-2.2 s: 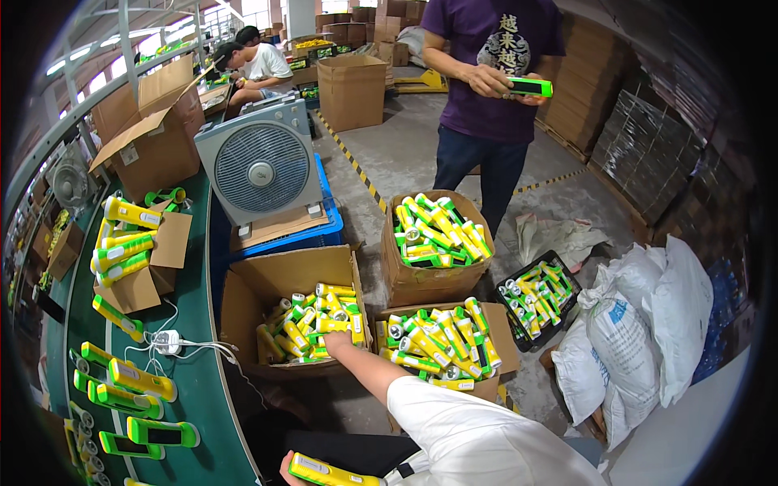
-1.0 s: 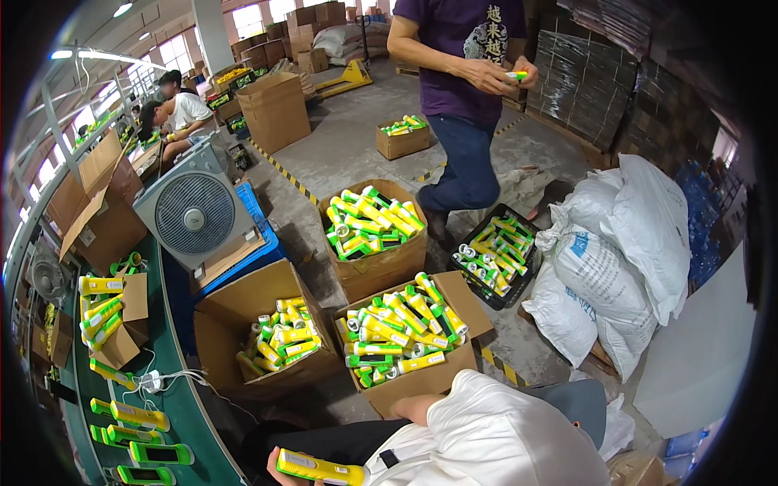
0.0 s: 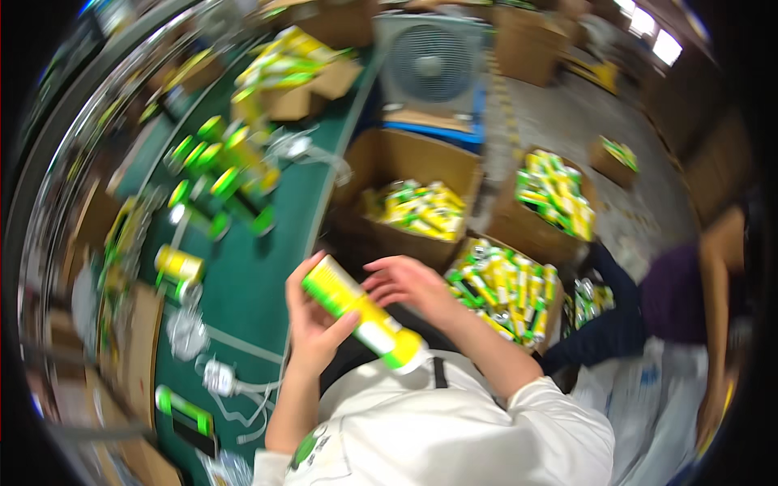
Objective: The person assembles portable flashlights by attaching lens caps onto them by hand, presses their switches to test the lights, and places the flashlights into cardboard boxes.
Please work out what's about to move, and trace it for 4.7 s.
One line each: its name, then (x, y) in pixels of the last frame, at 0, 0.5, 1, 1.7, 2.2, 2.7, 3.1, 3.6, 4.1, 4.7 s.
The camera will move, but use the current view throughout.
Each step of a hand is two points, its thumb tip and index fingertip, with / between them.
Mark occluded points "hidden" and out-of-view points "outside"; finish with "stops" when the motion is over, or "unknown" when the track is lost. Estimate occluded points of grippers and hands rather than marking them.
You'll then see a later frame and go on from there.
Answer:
green and yellow flashlight: (363, 313) (276, 346) (223, 404) (228, 461) (227, 475) outside (221, 485) (217, 472) (217, 472) outside
left hand: (359, 315)/(316, 256) (258, 335)/(219, 302) (211, 404)/(175, 391) (228, 466)/(181, 479) (188, 482)/(201, 481) outside outside outside (211, 484)/outside outside
right hand: (396, 270)/(371, 269) (306, 358)/(285, 322) (245, 404)/(220, 377) (252, 452)/(210, 427) (258, 466)/(220, 453) (274, 476)/(243, 481) (288, 464)/(255, 471) (295, 456)/(260, 461) (303, 463)/(265, 469) outside

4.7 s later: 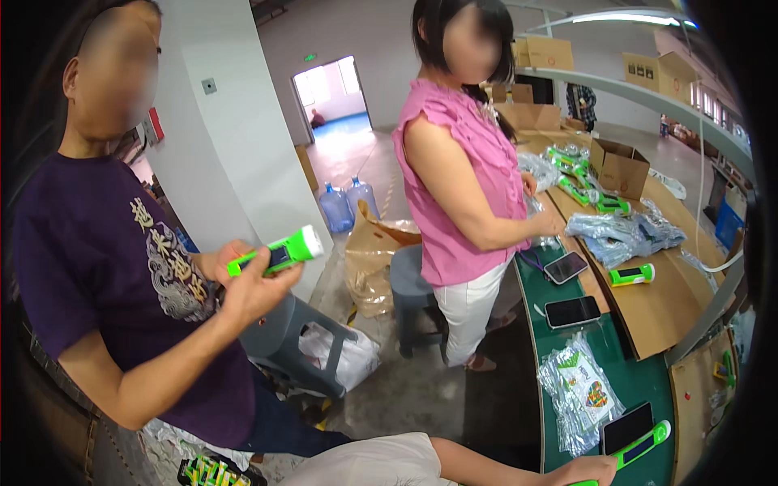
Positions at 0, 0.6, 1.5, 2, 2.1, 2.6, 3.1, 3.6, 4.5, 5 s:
green and yellow flashlight: (583, 482) (601, 483) outside outside outside outside outside stops
right hand: (504, 447)/(551, 427) (533, 471)/(584, 453) outside outside outside outside outside outside outside outside

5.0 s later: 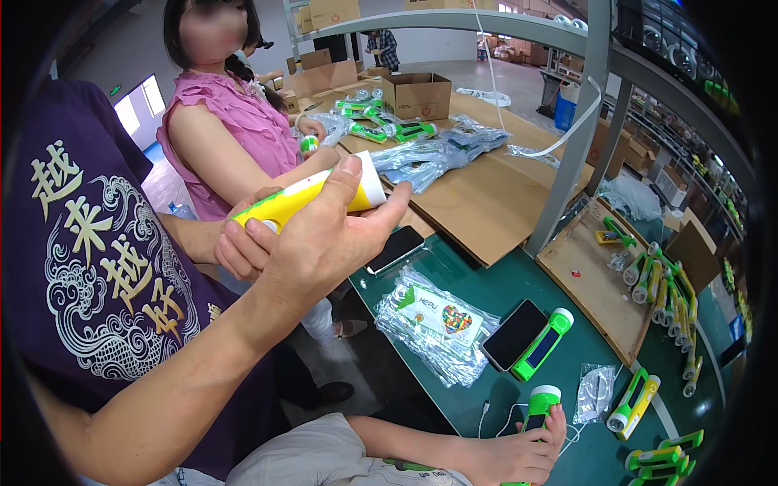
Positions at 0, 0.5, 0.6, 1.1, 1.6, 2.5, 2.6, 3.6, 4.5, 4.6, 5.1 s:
green and yellow flashlight: (535, 429) (541, 439) (549, 435) (564, 442) (564, 458) (562, 435) (560, 434) (549, 416) (560, 434) (559, 432) hidden
left hand: outside/(546, 480) outside/(547, 469) (511, 484)/(543, 445) outside/(532, 461) (505, 479)/(525, 450) (519, 448)/(523, 426) (520, 441)/(524, 426) (517, 436)/(512, 424) (537, 445)/(565, 395) (544, 445)/(562, 400) (538, 461)/(563, 402)
right hand: (517, 423)/(551, 417) (538, 433)/(564, 423) (546, 424)/(565, 417) (574, 440)/(597, 442) (591, 482)/(613, 421) (607, 445)/(603, 408) (607, 442)/(601, 408) (582, 413)/(578, 399) (551, 449)/(576, 438) (548, 451)/(570, 443) (544, 452)/(576, 435)

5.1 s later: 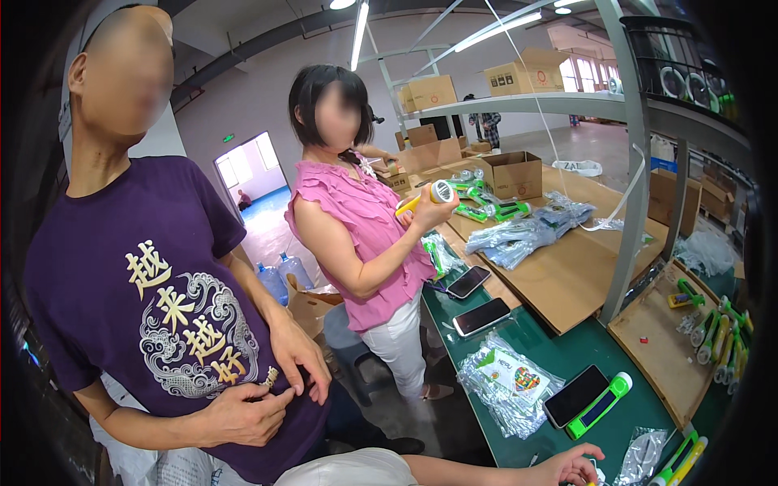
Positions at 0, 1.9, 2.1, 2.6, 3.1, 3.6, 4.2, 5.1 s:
green and yellow flashlight: hidden hidden outside outside (553, 343) (562, 337) (569, 344) (569, 344)
green and yellow flashlight: (676, 458) (676, 458) (676, 458) (676, 458) (676, 458) (676, 458) (677, 454) (601, 466)
left hand: outside/(603, 456) outside outside outside (539, 365)/(541, 361) (550, 360)/(540, 346) (569, 412)/(579, 394) (564, 482)/(579, 455)
right hand: outside outside/(578, 480) outside outside outside outside unknown

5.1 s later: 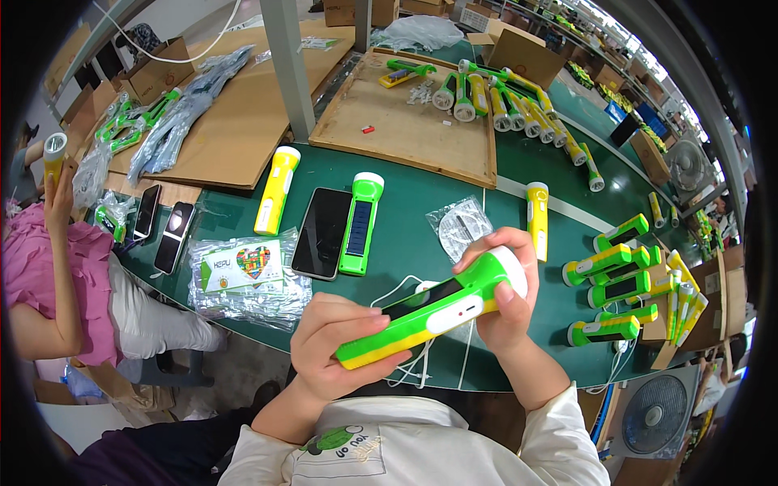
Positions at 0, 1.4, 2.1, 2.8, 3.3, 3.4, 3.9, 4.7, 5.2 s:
green and yellow flashlight: (432, 310) (459, 306) (455, 306) (452, 300) (459, 304) (463, 308) (460, 315) (450, 336) (449, 333)
left hand: (405, 349)/(385, 320) (428, 333)/(455, 323) (447, 357)/(450, 335) (442, 367)/(430, 344) (449, 372)/(435, 344) (448, 377)/(436, 348) (444, 378)/(453, 328) (455, 403)/(467, 378) (446, 405)/(465, 384)
right hand: (500, 287)/(493, 238) (482, 317)/(442, 285) (478, 342)/(418, 340) (473, 321)/(433, 331) (478, 324)/(438, 331) (482, 323)/(443, 334) (488, 312)/(447, 330) (474, 351)/(438, 347) (461, 386)/(435, 352)

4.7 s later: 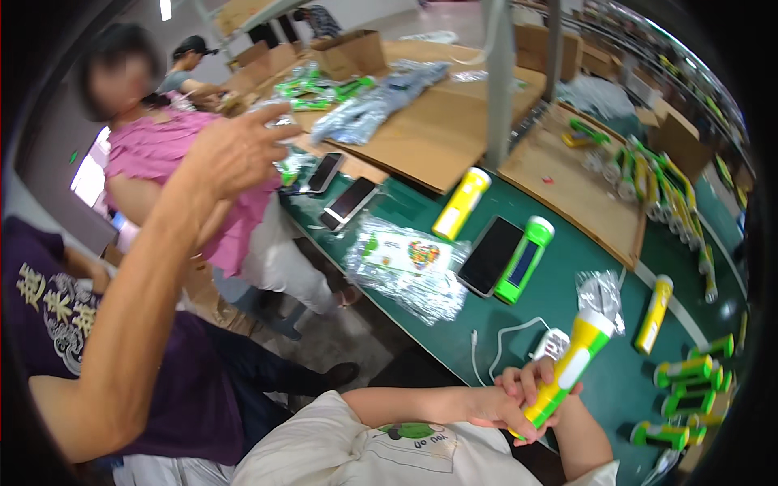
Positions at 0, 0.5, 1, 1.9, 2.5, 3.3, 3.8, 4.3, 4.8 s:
green and yellow flashlight: (562, 377) (559, 377) (552, 372) (552, 333) (557, 331) (563, 330) (557, 328) (550, 339) (551, 337)
left hand: (537, 434)/(554, 419) (528, 434)/(548, 425) (528, 435)/(552, 409) (535, 347)/(540, 326) (545, 353)/(553, 304) (547, 368)/(562, 308) (529, 384)/(559, 309) (512, 395)/(549, 313) (514, 390)/(550, 309)
right hand: (569, 400)/(547, 383) (541, 428)/(541, 388) (565, 399)/(526, 381) (547, 357)/(524, 314) (544, 357)/(531, 326) (549, 353)/(532, 326) (550, 359)/(537, 315) (551, 367)/(520, 336) (558, 362)/(520, 329)

